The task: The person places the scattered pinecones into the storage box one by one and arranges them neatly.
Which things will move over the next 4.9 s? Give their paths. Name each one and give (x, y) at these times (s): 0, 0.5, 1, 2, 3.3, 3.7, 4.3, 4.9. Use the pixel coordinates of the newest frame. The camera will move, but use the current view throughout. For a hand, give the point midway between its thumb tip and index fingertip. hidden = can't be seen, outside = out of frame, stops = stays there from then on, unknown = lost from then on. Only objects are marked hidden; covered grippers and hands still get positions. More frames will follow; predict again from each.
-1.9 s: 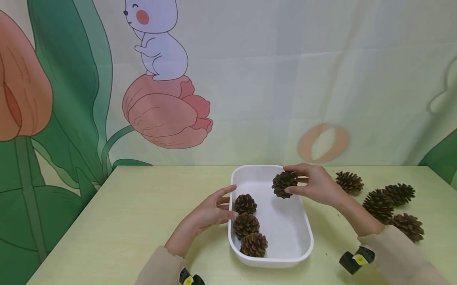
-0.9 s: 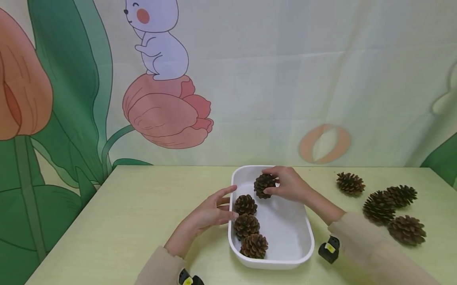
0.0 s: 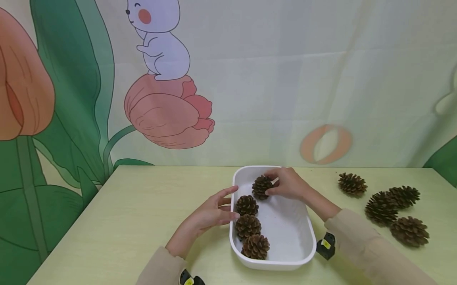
small dark pinecone: (262, 188) (250, 189) stops
right hand: (262, 180) (254, 183) (256, 181) (309, 188) (394, 201) unknown

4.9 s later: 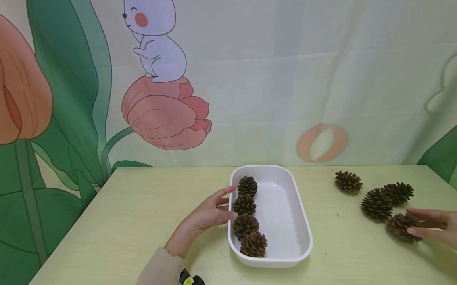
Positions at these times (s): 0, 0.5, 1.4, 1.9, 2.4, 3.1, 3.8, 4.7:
round brown pinecone: (404, 227) (398, 227) (351, 214) (326, 213) (306, 216) (289, 224) (284, 237) (283, 245)
right hand: (393, 209) (387, 209) (345, 203) (320, 205) (301, 207) (284, 213) (276, 227) (275, 236)

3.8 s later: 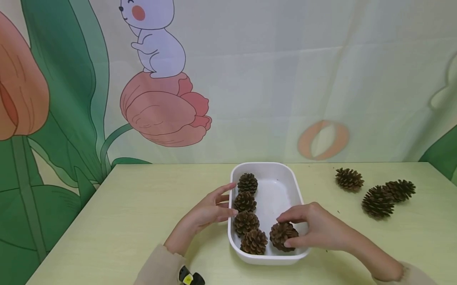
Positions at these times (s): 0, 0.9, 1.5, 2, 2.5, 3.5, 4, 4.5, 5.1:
right hand: (276, 226) (275, 235) (277, 234) (292, 217) (318, 201) (361, 173) (367, 175) (367, 180) (363, 186)

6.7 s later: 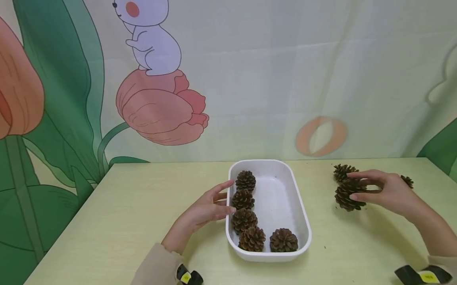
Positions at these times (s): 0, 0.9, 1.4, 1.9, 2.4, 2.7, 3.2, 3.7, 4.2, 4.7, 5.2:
large dark pinecone: (351, 194) (311, 192) (292, 198) (282, 205) (282, 212) (282, 210) (281, 215) (283, 217) (280, 216) stops
right hand: (340, 181) (302, 182) (284, 188) (276, 194) (275, 201) (275, 200) (274, 203) (275, 206) (274, 204) (279, 196) (300, 178)

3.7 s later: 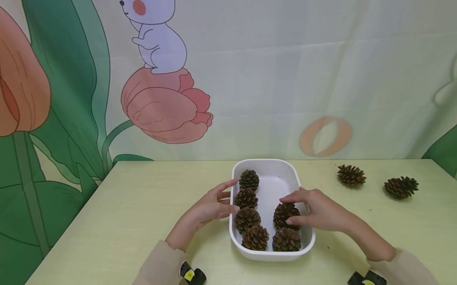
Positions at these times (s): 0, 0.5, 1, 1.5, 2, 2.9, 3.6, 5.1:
spiky brown pinecone: (351, 176) (351, 176) (351, 176) (351, 176) (351, 176) (351, 176) (350, 174) (329, 171)
right hand: (279, 205) (278, 203) (283, 196) (304, 178) (323, 171) (338, 165) (335, 169) (319, 166)

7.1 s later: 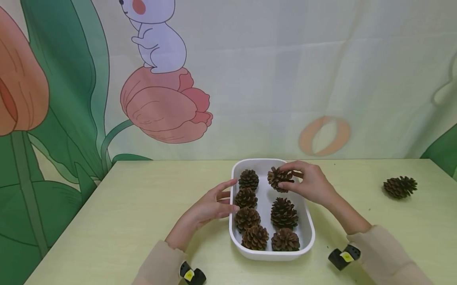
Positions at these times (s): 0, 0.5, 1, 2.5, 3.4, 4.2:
spiky brown pinecone: (281, 179) (272, 178) stops
right hand: (275, 175) (276, 180) (279, 175) (362, 165) (386, 168) (381, 173)

